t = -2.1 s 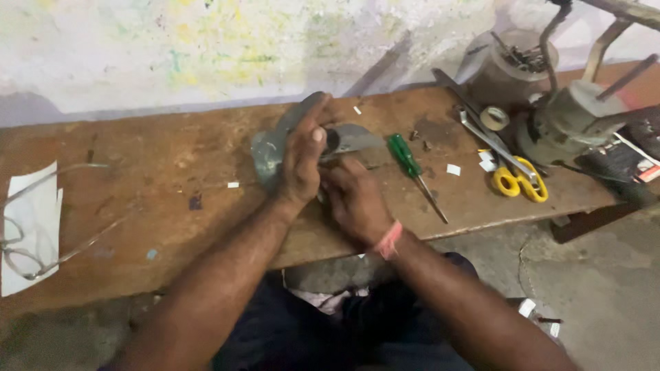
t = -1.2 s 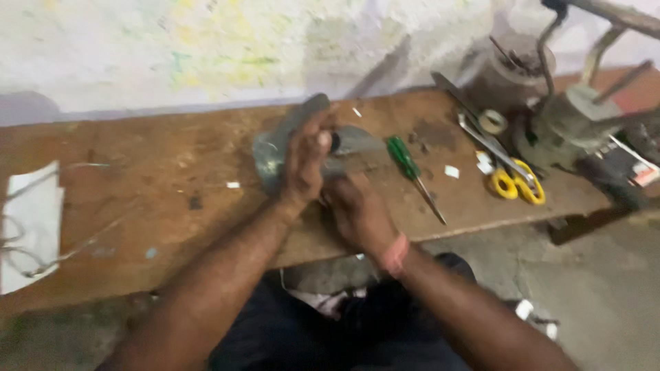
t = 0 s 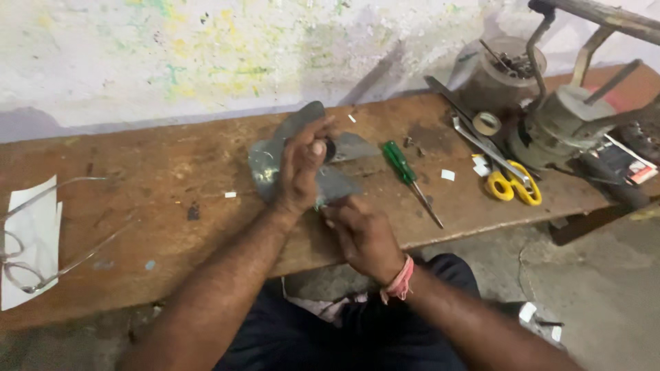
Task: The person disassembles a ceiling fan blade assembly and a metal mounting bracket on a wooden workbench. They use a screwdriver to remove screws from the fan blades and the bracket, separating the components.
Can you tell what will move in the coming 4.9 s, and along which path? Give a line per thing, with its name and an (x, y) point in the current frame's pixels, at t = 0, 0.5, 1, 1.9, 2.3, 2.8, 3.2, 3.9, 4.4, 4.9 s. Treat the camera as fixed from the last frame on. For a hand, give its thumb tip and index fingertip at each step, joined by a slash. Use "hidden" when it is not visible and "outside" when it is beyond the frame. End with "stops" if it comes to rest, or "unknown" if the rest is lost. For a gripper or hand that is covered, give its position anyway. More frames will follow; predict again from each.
right hand: (328, 210)/(318, 202) (329, 195)/(326, 191) (325, 211)/(318, 202) (322, 202)/(321, 197) (327, 208)/(322, 202) (335, 199)/(329, 192) (340, 198)/(331, 191) (337, 200)/(329, 186) (337, 193)/(330, 183) (333, 207)/(323, 199)

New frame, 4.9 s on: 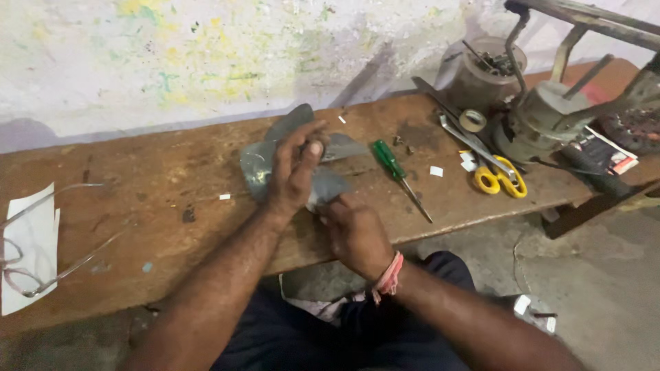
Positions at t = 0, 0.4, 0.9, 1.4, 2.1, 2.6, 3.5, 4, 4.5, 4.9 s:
grey four-blade fan propeller: (318, 153) (305, 154) (305, 154) (305, 154) (298, 146) (296, 151) stops
green-backed sandpaper strip: (315, 209) (333, 203) (356, 195) (364, 190) (323, 182) (321, 183) (317, 186) hidden hidden hidden
left hand: (316, 146)/(323, 126) (289, 156)/(281, 121) (333, 197)/(333, 188) (358, 215)/(360, 215) (312, 163)/(294, 126) (310, 162)/(287, 129) stops
right hand: (327, 207)/(317, 200) (390, 174)/(383, 172) (379, 209)/(365, 185) (378, 191)/(376, 187) (328, 193)/(328, 183) (326, 183)/(321, 175) (322, 196)/(315, 188) (326, 208)/(319, 187) (329, 215)/(315, 187) (332, 214)/(319, 187)

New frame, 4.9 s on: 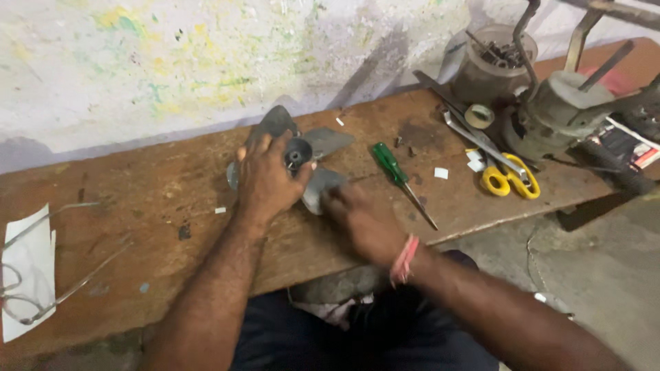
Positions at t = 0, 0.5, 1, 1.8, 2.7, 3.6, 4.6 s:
green-backed sandpaper strip: hidden hidden hidden (383, 138) (362, 155) (333, 167) hidden
left hand: (311, 166)/(288, 132) (313, 167)/(289, 132) (314, 164)/(289, 128) (284, 179)/(306, 139) (322, 146)/(300, 125) (317, 163)/(283, 128) (325, 207)/(291, 143)
right hand: (336, 218)/(321, 191) (332, 215)/(324, 186) (337, 217)/(317, 192) (392, 153)/(389, 142) (374, 167)/(369, 161) (349, 178)/(348, 170) (335, 178)/(325, 167)

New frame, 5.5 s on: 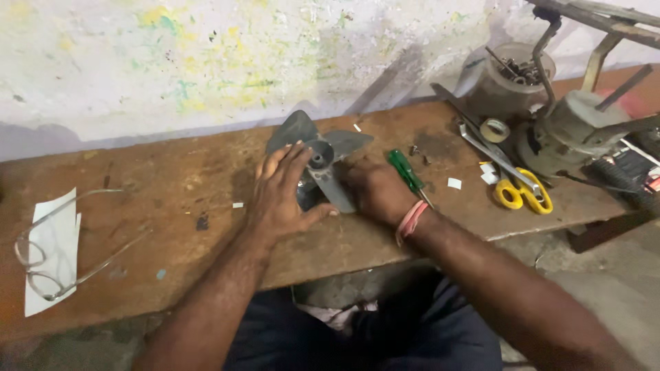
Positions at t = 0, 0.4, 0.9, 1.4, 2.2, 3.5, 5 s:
green-handled screwdriver: (417, 188) (417, 188) (417, 188) (417, 188) (417, 188) (417, 188) (425, 130)
right hand: (344, 206)/(338, 181) (340, 211)/(334, 187) (344, 212)/(337, 195) (345, 215)/(340, 200) (341, 217)/(342, 203) (333, 194)/(325, 182) (424, 164)/(431, 133)

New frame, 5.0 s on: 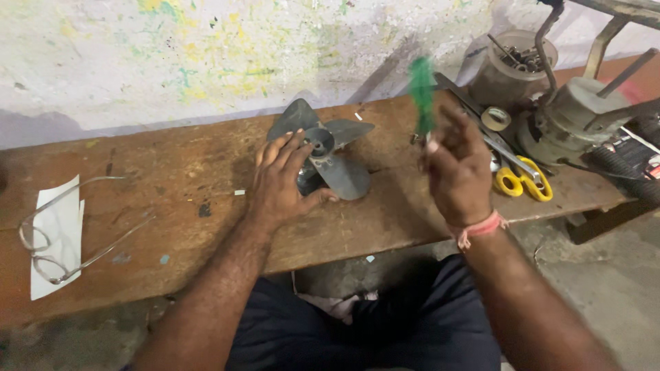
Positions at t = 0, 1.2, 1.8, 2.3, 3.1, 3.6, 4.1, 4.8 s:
green-handled screwdriver: (426, 118) (383, 164) (382, 160) (383, 158) (384, 157) (383, 156) stops
right hand: (425, 153)/(431, 122) (357, 169)/(360, 165) (354, 170)/(355, 164) (355, 169)/(356, 165) (356, 167)/(358, 161) (356, 168)/(357, 164) (358, 168)/(361, 162) (352, 165)/(354, 162)

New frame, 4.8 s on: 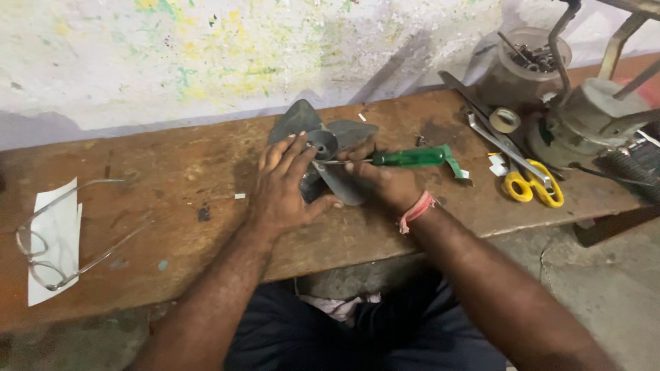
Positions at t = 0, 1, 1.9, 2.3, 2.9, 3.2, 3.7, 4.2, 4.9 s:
grey four-blade fan propeller: (321, 149) (320, 150) (314, 146) (239, 155) (228, 113) (216, 134) (275, 154) (314, 154) (321, 162)
green-handled screwdriver: (382, 159) (384, 160) (408, 184) (422, 177) (420, 174) (417, 175) (431, 171) (430, 170) (418, 186)
left hand: (339, 203)/(313, 145) (339, 204)/(312, 145) (308, 167)/(314, 149) (253, 167)/(248, 154) (223, 120)/(209, 122) (204, 123)/(218, 125) (261, 143)/(273, 142) (280, 156)/(292, 161) (355, 206)/(316, 154)
right hand: (355, 166)/(357, 162) (357, 166)/(356, 159) (382, 182)/(385, 181) (392, 172)/(396, 173) (390, 170)/(392, 174) (387, 173)/(391, 174) (412, 160)/(412, 165) (419, 156)/(408, 174) (384, 185)/(387, 180)

